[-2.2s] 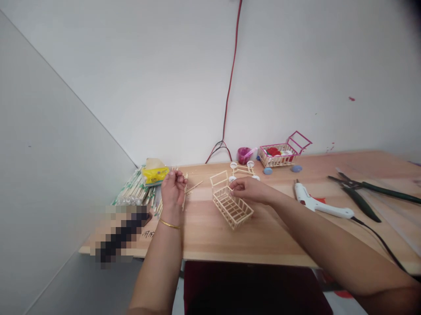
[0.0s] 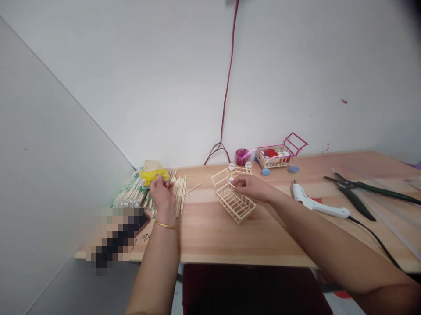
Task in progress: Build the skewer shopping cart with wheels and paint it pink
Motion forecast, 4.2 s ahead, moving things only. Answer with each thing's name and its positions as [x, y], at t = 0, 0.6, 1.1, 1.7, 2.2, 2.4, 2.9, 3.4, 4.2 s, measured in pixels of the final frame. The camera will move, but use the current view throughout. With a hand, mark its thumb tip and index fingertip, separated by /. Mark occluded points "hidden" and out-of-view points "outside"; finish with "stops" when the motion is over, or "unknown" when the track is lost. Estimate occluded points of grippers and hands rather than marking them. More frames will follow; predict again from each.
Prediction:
left hand: [164, 176]/[162, 181] [207, 183]/[207, 175] [210, 186]/[208, 188] [197, 184]/[197, 190] [213, 193]/[216, 199] [217, 194]/[219, 200] [221, 209]/[222, 213] [201, 187]/[202, 192] [210, 186]/[213, 188]
right hand: [235, 191]/[233, 189] [235, 190]/[234, 189] [234, 190]/[232, 190] [236, 172]/[235, 170] [221, 198]/[219, 202] [222, 204]/[220, 208] [227, 188]/[217, 184] [221, 198]/[221, 200] [223, 190]/[222, 180]

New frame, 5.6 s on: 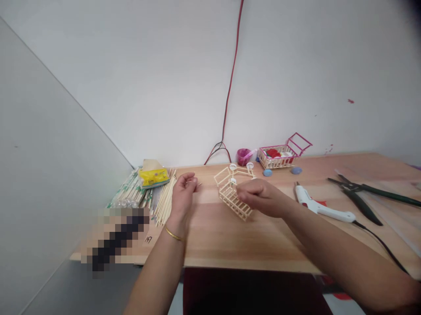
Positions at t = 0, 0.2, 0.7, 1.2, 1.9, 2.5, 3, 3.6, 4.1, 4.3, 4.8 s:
unpainted skewer cart basket with handle: [237, 201] [237, 201] [238, 199] [237, 196] [212, 175] [220, 179] [222, 180] [222, 180] [218, 176] [217, 176] [215, 173]
left hand: [198, 179]/[194, 175] [216, 192]/[212, 182] [219, 190]/[220, 189] [220, 195]/[223, 182] [214, 185]/[199, 173] [226, 194]/[210, 178] [219, 189]/[209, 175] [211, 183]/[204, 177] [220, 189]/[207, 177] [219, 187]/[207, 178] [211, 185]/[200, 174]
right hand: [236, 201]/[256, 210] [240, 206]/[239, 196] [243, 191]/[249, 194] [237, 187]/[238, 192] [231, 181]/[228, 177] [227, 188]/[223, 173] [229, 189]/[224, 175] [227, 190]/[226, 178] [220, 199]/[213, 181] [221, 198]/[214, 181] [241, 171]/[240, 163]

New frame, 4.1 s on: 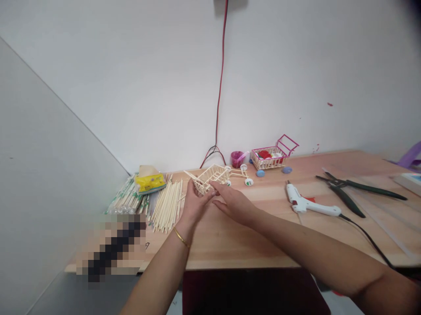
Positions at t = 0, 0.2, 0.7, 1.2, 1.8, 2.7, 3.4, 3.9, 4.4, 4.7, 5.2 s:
unpainted skewer cart basket with handle: [212, 179] [211, 179] [209, 176] [212, 178] [214, 183] [208, 185] [197, 182] [193, 181] [194, 175] [208, 181] [222, 180]
skewer chassis with four white wheels: [237, 174] [237, 174] [237, 174] [237, 174] [237, 174] [237, 174] [236, 175] [237, 176] [224, 196] stops
left hand: [215, 191]/[202, 181] [214, 190]/[202, 181] [206, 188]/[195, 178] [210, 193]/[199, 174] [197, 180]/[207, 184] [204, 186]/[195, 178] [198, 183]/[181, 171] [193, 181]/[177, 172] [197, 183]/[177, 172] [212, 195]/[192, 177] [220, 198]/[207, 177]
right hand: [215, 201]/[208, 184] [216, 200]/[209, 184] [234, 173]/[232, 166] [227, 180]/[227, 164] [225, 191]/[223, 165] [216, 197]/[218, 194] [235, 179]/[234, 173] [234, 176]/[234, 173] [233, 195]/[220, 192] [229, 181]/[224, 163] [235, 182]/[235, 178]

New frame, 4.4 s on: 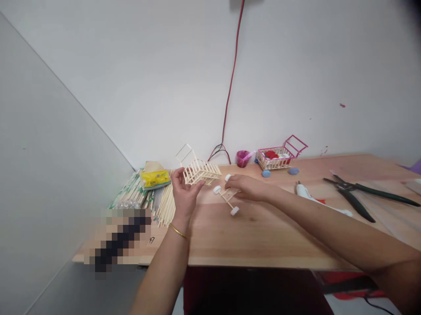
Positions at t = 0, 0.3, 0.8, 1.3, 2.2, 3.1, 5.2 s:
unpainted skewer cart basket with handle: [202, 172] [215, 179] [229, 178] [232, 183] [232, 184] [233, 184] [238, 193]
skewer chassis with four white wheels: [230, 194] [233, 195] [233, 195] [233, 195] [233, 196] [234, 196] [239, 203]
left hand: [204, 181]/[184, 169] [219, 193]/[200, 174] [226, 196]/[214, 174] [230, 200]/[218, 185] [226, 204]/[208, 174] [230, 200]/[219, 176] [232, 214]/[222, 182]
right hand: [238, 194]/[226, 190] [237, 180]/[231, 161] [243, 180]/[242, 176] [246, 184]/[244, 180] [248, 201]/[246, 180] [248, 191]/[243, 171] unknown

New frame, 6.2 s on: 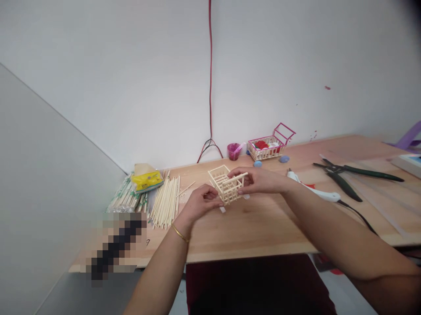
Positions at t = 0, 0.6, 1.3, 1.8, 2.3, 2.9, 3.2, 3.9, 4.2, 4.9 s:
left hand: [224, 204]/[218, 197] [225, 203]/[214, 192] [218, 198]/[208, 188] [218, 198]/[211, 186] [218, 197]/[212, 186] [208, 188]/[204, 183] [210, 192]/[206, 182] [214, 195]/[209, 184] [217, 197]/[209, 189] [201, 184]/[195, 190]
right hand: [239, 193]/[228, 179] [237, 184]/[229, 172] [237, 190]/[224, 176] [236, 191]/[227, 178] [237, 193]/[227, 177] [245, 196]/[238, 176] [249, 209]/[245, 194] [250, 189]/[242, 184] [249, 182]/[245, 180] [245, 173]/[245, 173]

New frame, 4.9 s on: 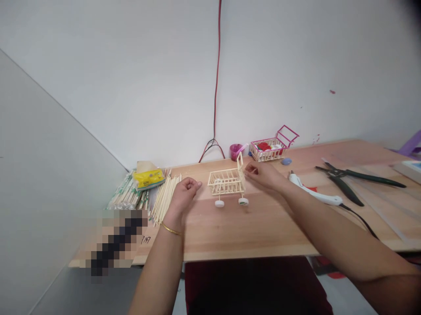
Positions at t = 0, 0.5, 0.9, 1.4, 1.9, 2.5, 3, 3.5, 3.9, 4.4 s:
skewer chassis with four white wheels: [230, 193] [230, 193] [230, 193] [232, 195] [234, 198] stops
left hand: [203, 182]/[197, 188] [200, 180]/[194, 181] [220, 198]/[201, 167] [224, 201]/[206, 168] [226, 205]/[208, 171] [231, 214]/[207, 171] [232, 214]/[210, 172] [228, 208]/[209, 172] stops
right hand: [247, 174]/[248, 173] [248, 166]/[249, 169] [245, 177]/[239, 160] [242, 195]/[233, 165] [242, 198]/[233, 164] [244, 197]/[231, 165] [245, 197]/[232, 167] [247, 198]/[232, 168] [247, 199]/[232, 167] [258, 186]/[248, 152]

